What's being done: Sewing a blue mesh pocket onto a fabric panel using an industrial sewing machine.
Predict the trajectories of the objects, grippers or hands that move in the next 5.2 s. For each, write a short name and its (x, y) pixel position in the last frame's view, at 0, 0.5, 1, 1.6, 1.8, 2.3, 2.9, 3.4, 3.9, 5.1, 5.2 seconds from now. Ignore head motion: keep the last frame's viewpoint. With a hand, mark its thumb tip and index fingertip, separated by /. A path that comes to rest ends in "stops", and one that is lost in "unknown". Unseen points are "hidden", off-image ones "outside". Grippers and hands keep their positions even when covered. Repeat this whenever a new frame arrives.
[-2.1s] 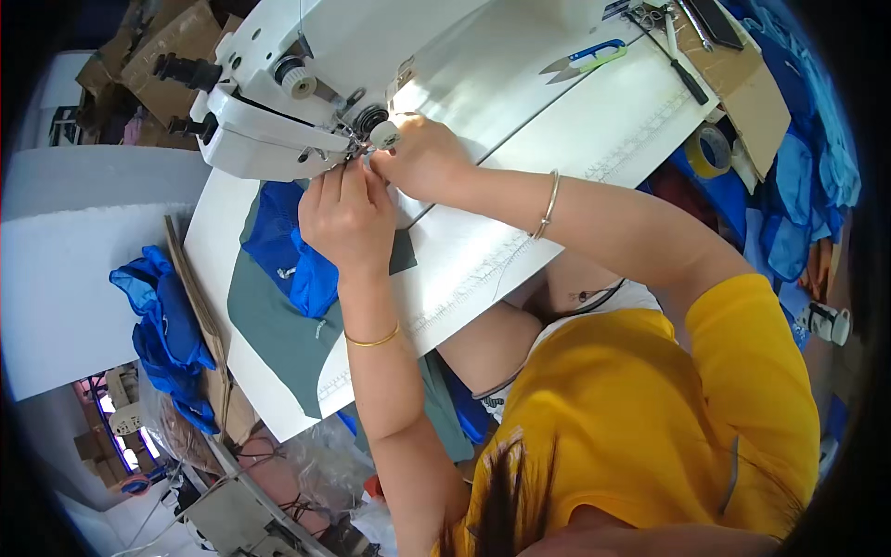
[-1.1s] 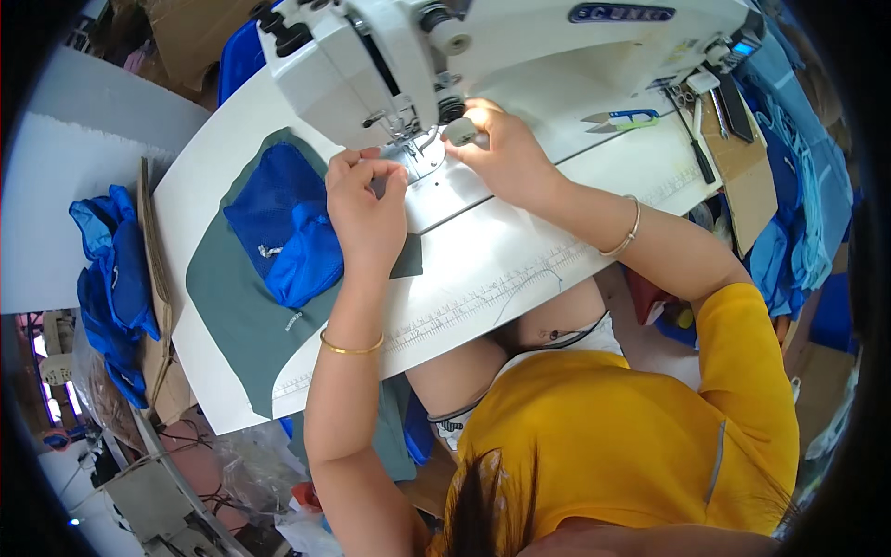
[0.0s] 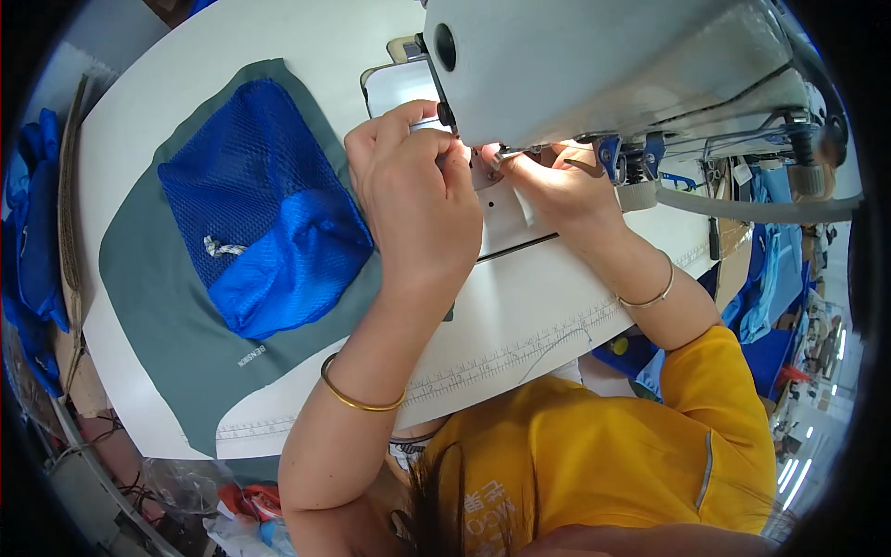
grey-green fabric panel: (192, 309) (192, 309) (192, 309) (192, 309) (192, 309) (192, 309) (212, 297) (238, 270) (248, 289) (249, 248) (251, 244)
blue mesh pocket: (265, 212) (265, 212) (265, 212) (265, 212) (265, 212) (265, 212) (305, 195) (298, 201) (445, 215) (305, 191) (306, 187)
left hand: (453, 156)/(452, 157) (450, 156)/(448, 158) (450, 155)/(448, 157) (451, 153)/(452, 151) (452, 151)/(450, 150) (453, 155)/(453, 149) (372, 280)/(381, 235) (438, 202)/(440, 180) (439, 196)/(440, 176) (450, 190)/(439, 177) (456, 192)/(441, 185)
right hand: (480, 162)/(488, 159) (481, 154)/(491, 157) (479, 159)/(480, 157) (486, 156)/(478, 152) (481, 154)/(480, 149) (508, 160)/(508, 155) (563, 171)/(557, 164) (491, 256)/(480, 219) (512, 247)/(506, 206) (518, 240)/(514, 211) (518, 240)/(512, 212)

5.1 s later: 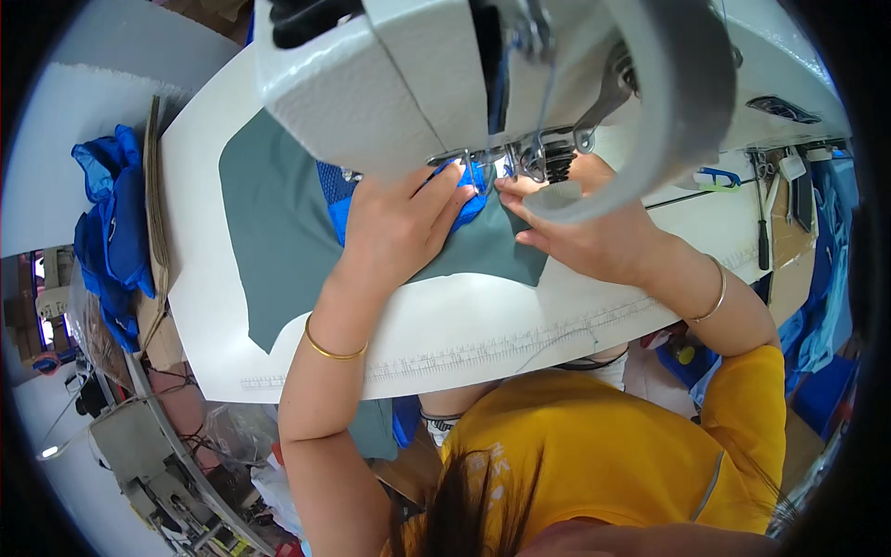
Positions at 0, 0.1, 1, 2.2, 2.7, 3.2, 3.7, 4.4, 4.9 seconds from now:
grey-green fabric panel: (303, 240) (305, 237) (304, 228) (307, 274) (307, 273) (298, 287) (305, 242) stops
blue mesh pocket: (338, 198) (338, 194) (336, 188) (419, 174) (426, 172) (331, 210) (337, 200) (339, 205) (336, 195)
left hand: (464, 191)/(452, 180) (468, 193)/(453, 187) (449, 200)/(469, 180) (442, 209)/(451, 202) (443, 207)/(448, 199) (445, 219)/(454, 208) (440, 217)/(454, 198) (437, 208)/(457, 190) (438, 197)/(453, 181)
right hand: (533, 236)/(525, 209) (533, 236)/(523, 210) (529, 225)/(519, 205) (516, 229)/(518, 223) (510, 234)/(508, 227) (508, 241)/(504, 204) (515, 223)/(521, 205) (523, 205)/(506, 183) (527, 196)/(506, 175)

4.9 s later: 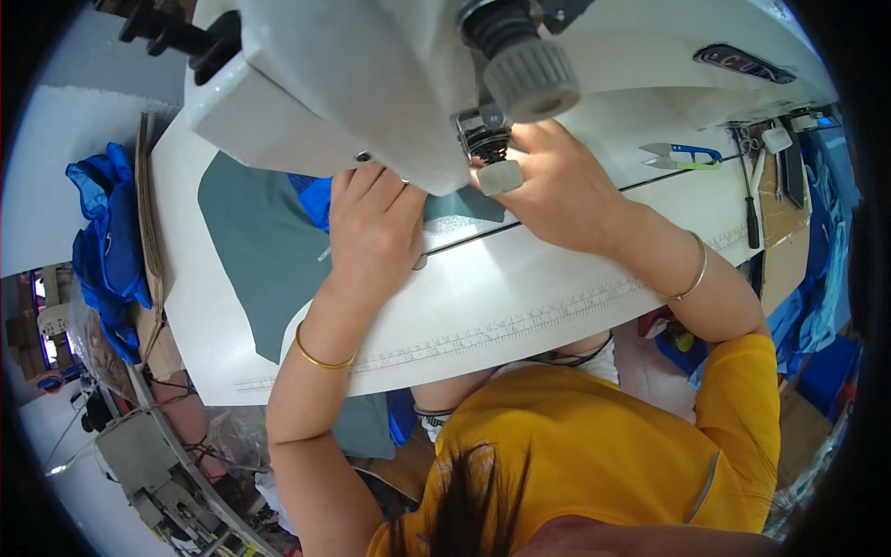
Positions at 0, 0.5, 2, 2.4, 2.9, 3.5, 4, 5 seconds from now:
grey-green fabric panel: (281, 248) (260, 237) (373, 332) (377, 331) (372, 332) (375, 331) (380, 334) (395, 341)
blue mesh pocket: (315, 198) (391, 207) (353, 233) (408, 254) (304, 227) (407, 265) (305, 221) (381, 227)
blue and green thread snips: (682, 156) (682, 156) (685, 209) (667, 211) (644, 213) (527, 156) (531, 162) (541, 174)
left hand: (410, 194)/(423, 177) (402, 198)/(385, 169) (408, 213)/(421, 195) (404, 212)/(427, 184) (407, 208)/(425, 183) (404, 217)/(428, 190) (412, 220)/(429, 197) (411, 247)/(438, 220)
right hand: (497, 186)/(475, 168) (502, 190)/(481, 175) (691, 179)/(685, 158) (674, 199)/(672, 184) (656, 224)/(653, 201) (503, 180)/(493, 166) (494, 184)/(488, 169) (539, 186)/(542, 154)

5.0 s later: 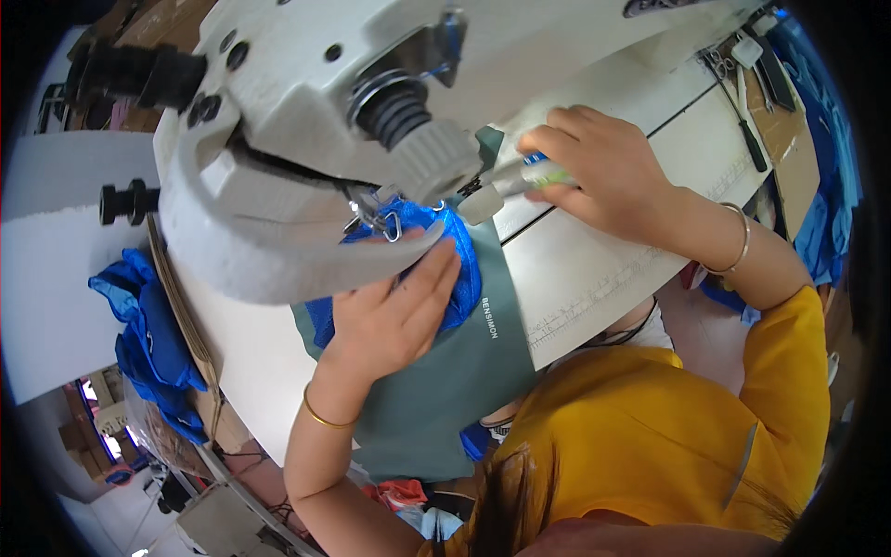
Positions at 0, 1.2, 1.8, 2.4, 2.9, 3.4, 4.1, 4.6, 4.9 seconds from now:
grey-green fabric panel: (439, 369) (437, 369) (477, 371) (478, 367) (477, 363) (479, 361) (487, 358) (492, 361) (485, 365)
blue mesh pocket: (397, 267) (342, 269) (358, 293) (364, 294) (360, 295) (391, 276) (398, 272) (393, 275) (390, 277)
blue and green thread snips: (532, 171) (487, 217) (518, 262) (526, 259) (542, 282) (533, 266) (523, 268) (515, 278) (513, 310)
left hand: (431, 278)/(448, 247) (450, 266)/(441, 220) (467, 262)/(451, 220) (471, 260)/(450, 218) (466, 253)/(445, 211) (469, 309)/(479, 289) (465, 318)/(474, 296) (471, 308)/(475, 310) (470, 311)/(473, 306)
right hand: (534, 183)/(527, 152) (452, 246)/(457, 271) (517, 216)/(487, 200) (521, 214)/(492, 197) (528, 228)/(504, 210) (557, 283)/(557, 246) (549, 290)/(537, 249) (534, 294)/(538, 264) (541, 317)/(543, 288)

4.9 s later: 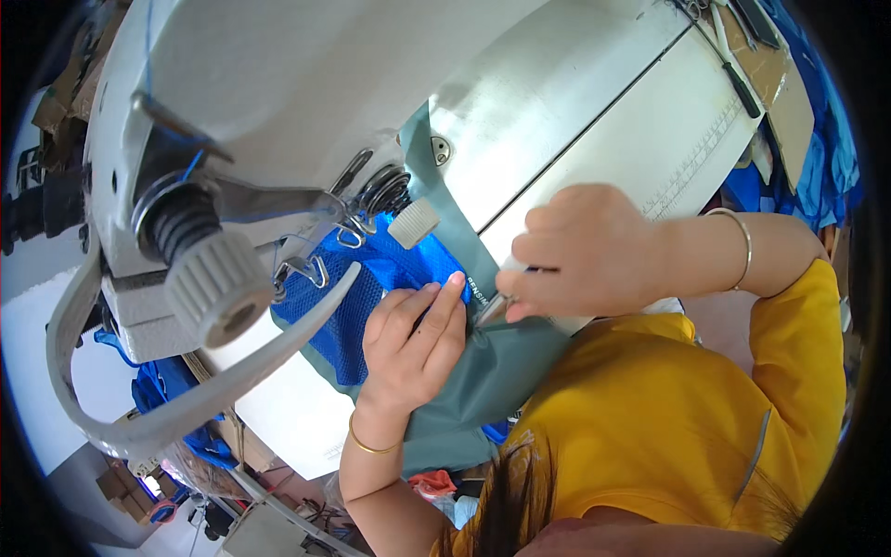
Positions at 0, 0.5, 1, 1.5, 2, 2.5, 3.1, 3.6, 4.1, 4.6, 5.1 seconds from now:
grey-green fabric panel: (476, 365) (476, 360) (463, 373) (450, 375) (457, 381) (458, 378) (460, 374) (454, 353) (470, 340) (473, 327) (475, 328)
blue mesh pocket: (365, 290) (370, 285) (353, 277) (332, 291) (333, 292) (334, 297) (344, 294) (328, 299) (347, 256) (369, 245) (350, 261)
blue and green thread snips: (496, 306) (490, 254) (490, 247) (474, 199) (464, 219) (460, 217) (543, 334) (527, 310) (498, 252) (471, 220) (466, 233)
left hand: (454, 311)/(455, 306) (452, 313)/(453, 305) (436, 305)/(440, 280) (422, 286)/(421, 269) (440, 292)/(432, 258) (442, 292)/(435, 247) (451, 281)/(446, 240) (437, 257)/(426, 229) (429, 272)/(433, 248) (431, 281)/(436, 263) (431, 278)/(436, 263)
right hand: (528, 309)/(524, 279) (519, 269)/(508, 233) (470, 269)/(462, 260) (450, 256)/(458, 265) (451, 265)/(465, 281) (457, 274)/(474, 284) (559, 285)/(508, 270) (543, 255)/(489, 244) (517, 249)/(488, 215) (505, 218)/(494, 198) (502, 233)/(484, 215)

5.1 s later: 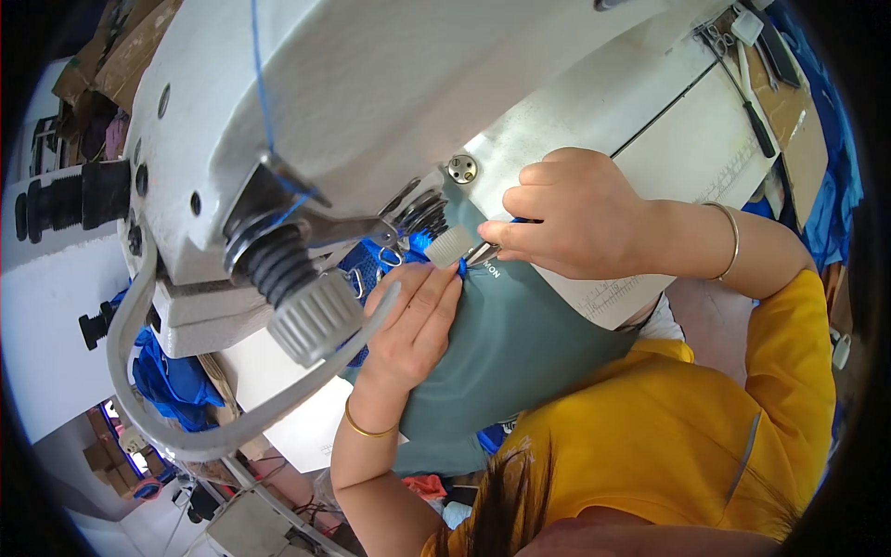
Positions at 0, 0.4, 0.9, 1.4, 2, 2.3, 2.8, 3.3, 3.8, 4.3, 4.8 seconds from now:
grey-green fabric panel: (484, 341) (483, 340) (483, 338) (484, 337) (460, 343) (457, 328) (475, 332) (503, 323) (455, 306) (451, 302) (435, 307)
blue mesh pocket: (370, 267) (379, 259) (384, 256) (342, 318) (338, 296) (320, 305) (320, 319) (315, 329) (311, 297) (304, 292) (292, 277)
blue and green thread snips: (484, 251) (486, 249) (488, 244) (490, 245) (470, 235) (460, 213) hidden hidden hidden hidden (509, 299)
left hand: (447, 290)/(453, 277) (445, 289)/(452, 273) (450, 283)/(455, 268) (456, 289)/(461, 272) (451, 274)/(450, 258) (432, 254)/(436, 240) (425, 251)/(426, 228) (419, 252)/(422, 233) (407, 229)/(407, 219) (407, 223)/(404, 215) (401, 223)/(385, 215)
right hand: (518, 253)/(503, 235) (522, 257)/(507, 237) (520, 245)/(515, 227) (522, 250)/(515, 233) (512, 228)/(497, 210) (494, 208)/(480, 190) (490, 198)/(478, 181) (488, 211)/(474, 190) (478, 202)/(462, 183) (483, 189)/(466, 169) (506, 258)/(489, 240)

